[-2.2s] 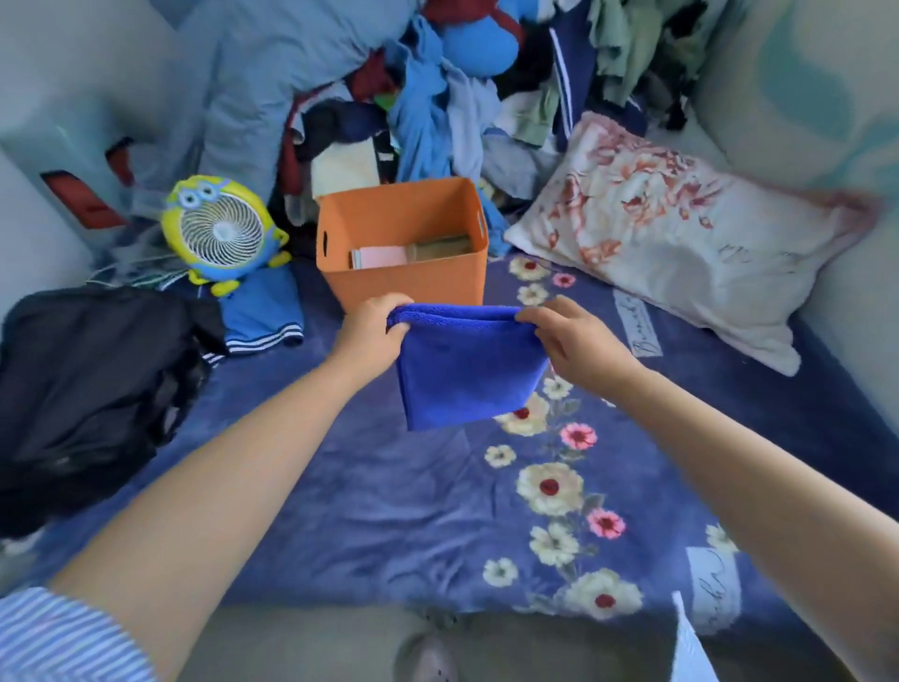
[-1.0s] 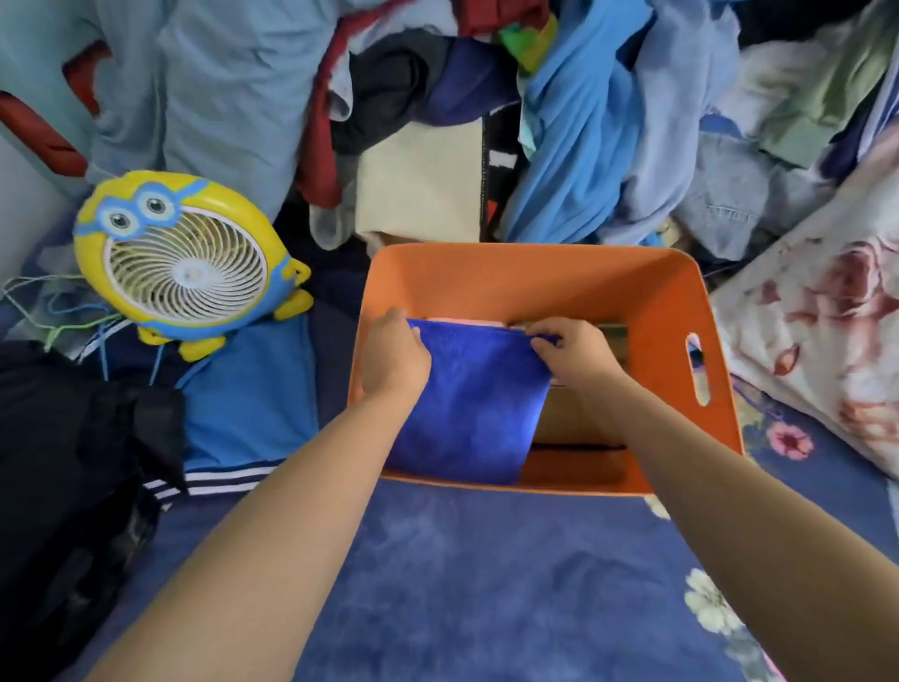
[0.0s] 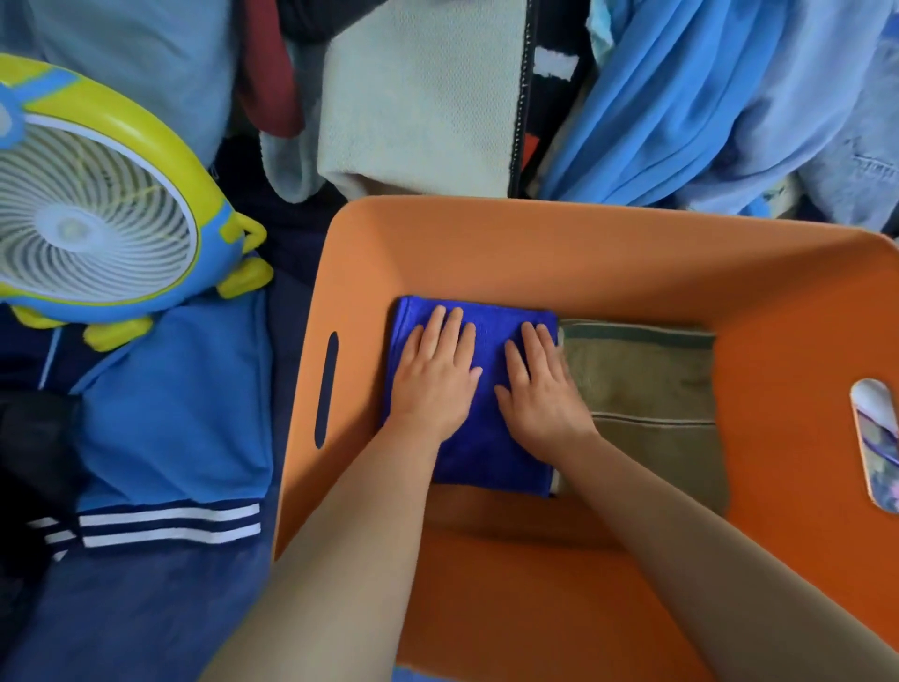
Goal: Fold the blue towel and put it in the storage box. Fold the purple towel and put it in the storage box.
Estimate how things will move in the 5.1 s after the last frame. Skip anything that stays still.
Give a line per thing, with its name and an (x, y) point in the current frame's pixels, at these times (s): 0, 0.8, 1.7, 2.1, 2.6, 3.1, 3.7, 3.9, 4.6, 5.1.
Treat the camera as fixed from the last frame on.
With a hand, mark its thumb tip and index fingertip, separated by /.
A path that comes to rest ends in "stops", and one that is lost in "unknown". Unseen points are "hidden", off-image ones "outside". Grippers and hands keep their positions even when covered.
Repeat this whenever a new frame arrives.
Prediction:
left hand: (475, 367)/(463, 319) (485, 334)/(481, 317) unknown
right hand: (496, 381)/(509, 333) (588, 368)/(570, 317) unknown

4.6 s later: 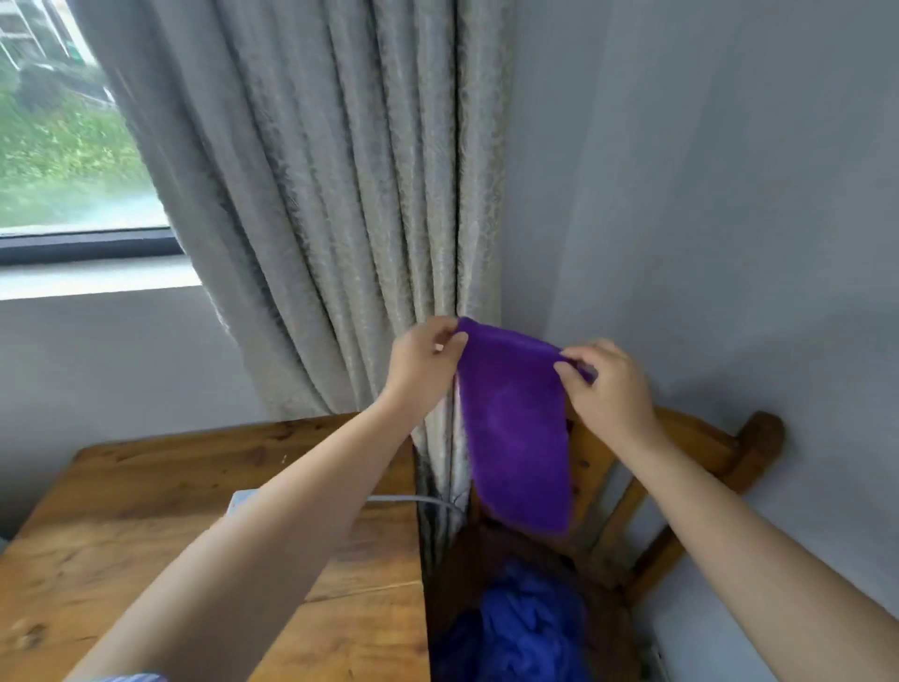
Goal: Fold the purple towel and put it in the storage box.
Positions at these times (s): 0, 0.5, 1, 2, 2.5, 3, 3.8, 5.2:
purple towel: (517, 426) (205, 598) outside outside outside outside outside outside
left hand: (456, 332)/(464, 327) outside outside outside outside outside outside outside
right hand: (561, 366)/(561, 360) (127, 553)/(134, 536) outside (16, 528)/(41, 500) outside (78, 681)/outside outside outside

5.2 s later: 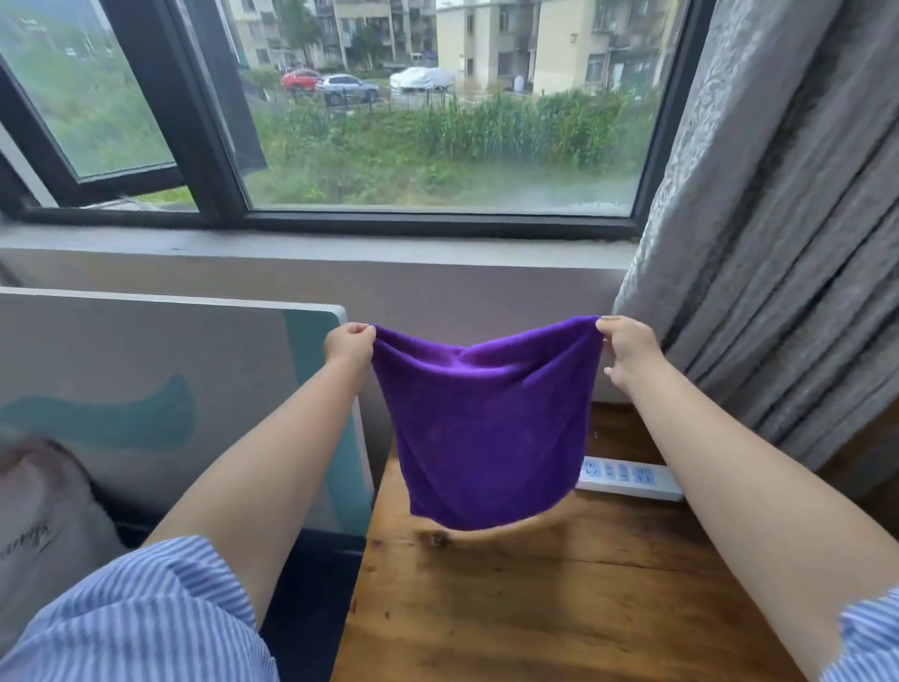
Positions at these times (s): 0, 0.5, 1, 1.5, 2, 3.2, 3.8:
purple towel: (487, 426) (489, 490) (485, 638) (489, 647) (492, 648) (493, 646) (493, 624)
left hand: (370, 334)/(379, 332) (387, 470)/(379, 479) outside (369, 631)/(372, 629) (411, 516)/(414, 507) (408, 502)/(404, 507) (422, 506)/(424, 506)
right hand: (591, 330)/(592, 323) (587, 488)/(598, 491) outside (592, 649)/(598, 668) (567, 535)/(572, 522) (601, 546)/(590, 555) (581, 532)/(576, 536)

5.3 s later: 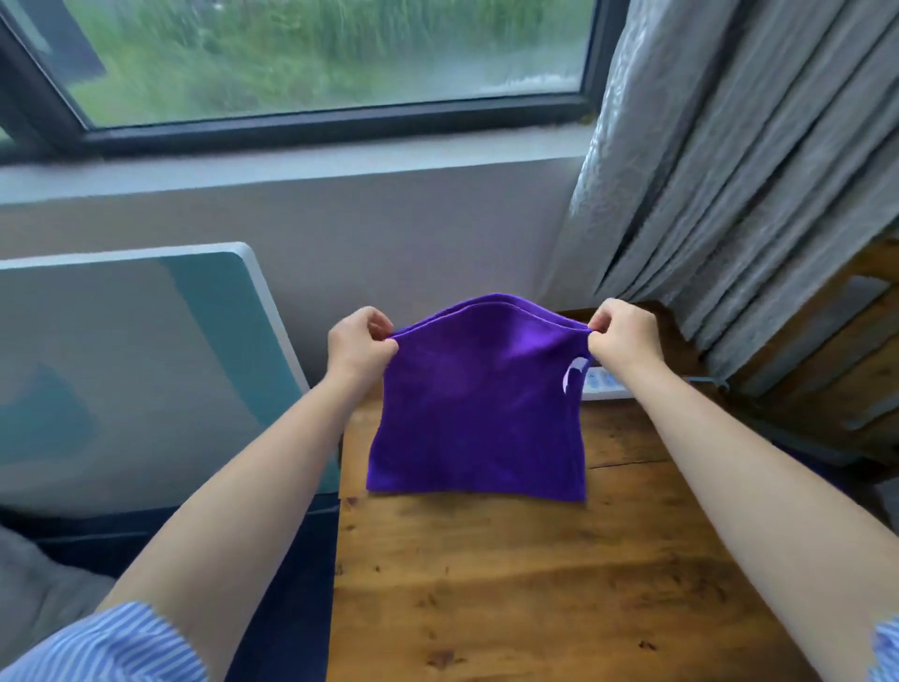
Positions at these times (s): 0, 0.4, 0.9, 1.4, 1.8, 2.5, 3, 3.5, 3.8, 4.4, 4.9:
purple towel: (480, 404) (502, 360) (498, 449) (489, 333) (480, 471) (478, 578) (479, 589) (481, 571) (481, 560) stops
left hand: (383, 346)/(393, 335) (277, 281)/(300, 259) (282, 334)/(307, 313) (287, 275)/(302, 261) (321, 495)/(322, 502) outside (361, 622)/(366, 621) (383, 455)/(386, 449) (371, 446)/(375, 442) (404, 465)/(386, 440) outside
right hand: (603, 336)/(592, 330) (772, 290)/(738, 260) (754, 353)/(713, 337) (707, 247)/(684, 240) (629, 490)/(626, 502) outside (578, 619)/(584, 619) (556, 454)/(550, 441) (561, 445)/(554, 440) (547, 459)/(554, 431) outside

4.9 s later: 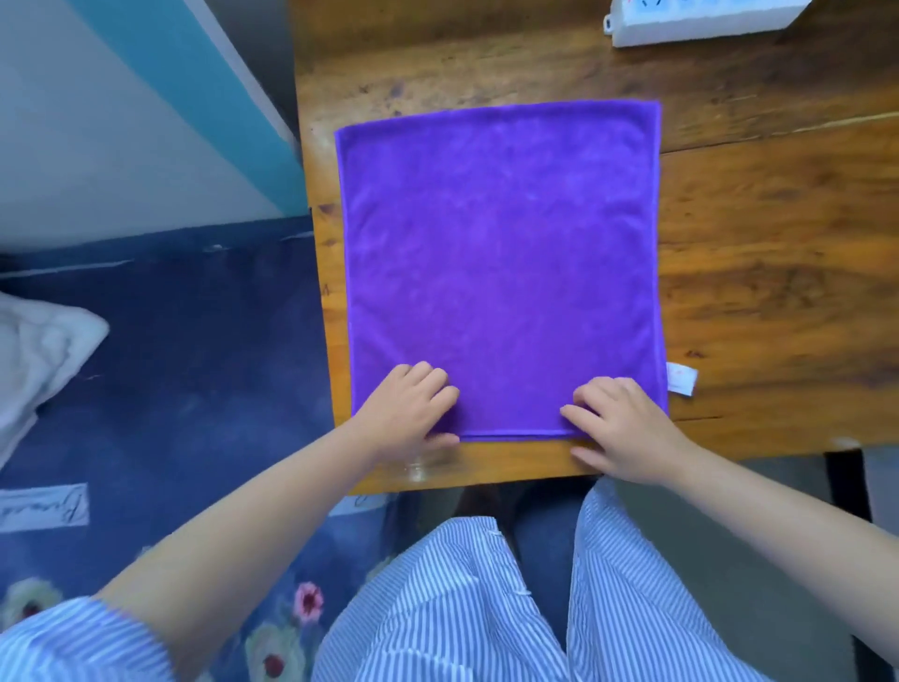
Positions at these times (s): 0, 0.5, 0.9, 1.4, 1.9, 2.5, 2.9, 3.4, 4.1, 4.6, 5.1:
purple towel: (503, 270) (500, 272) (496, 279) (505, 238) (508, 218) (512, 182) (505, 196) (500, 185) (500, 185) (496, 192) (480, 171)
left hand: (442, 466)/(433, 419) (376, 455)/(391, 438) (410, 382)/(399, 367) (364, 197)/(361, 196) (355, 124)/(368, 138) (327, 109)/(334, 123) (340, 118)/(342, 139) (436, 137)/(429, 104) (432, 247)/(405, 209) (541, 222)/(521, 174) (458, 261)/(442, 221)
right hand: (592, 468)/(579, 426) (609, 410)/(601, 415) (614, 408)/(617, 408) (679, 199)/(656, 199) (655, 125)/(646, 127) (671, 64)/(663, 65) (647, 85)/(639, 91) (535, 115)/(535, 80) (604, 250)/(611, 221) (616, 239)/(634, 235) (548, 199)/(550, 188)

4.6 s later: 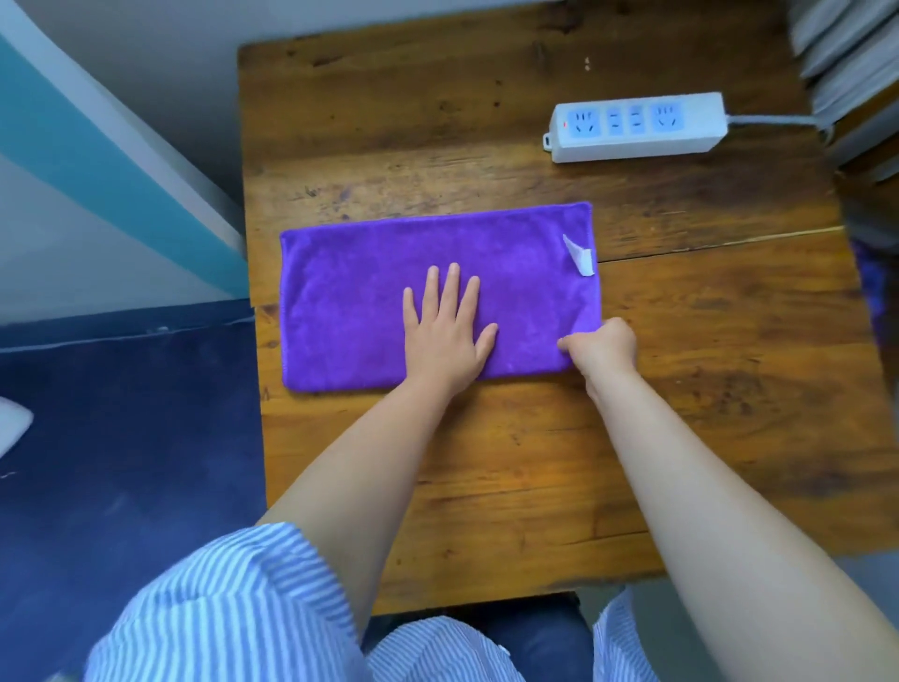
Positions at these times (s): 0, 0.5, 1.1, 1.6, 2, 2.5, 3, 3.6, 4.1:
purple towel: (442, 295) (414, 300) (376, 318) (381, 311) (374, 311) (370, 309) (370, 309) (361, 295) outside
left hand: (489, 323)/(469, 275) (403, 366)/(388, 324) (280, 367)/(286, 356) (334, 297)/(330, 309) (301, 294)/(315, 292) (336, 329)/(315, 291) (369, 419)/(345, 373) (323, 425)/(318, 397) outside
right hand: (562, 341)/(580, 335) (484, 325)/(484, 317) (410, 419)/(397, 392) (408, 389)/(413, 357) (401, 351)/(388, 309) (400, 372)/(400, 321) (448, 373)/(435, 368) (418, 310)/(398, 307) outside

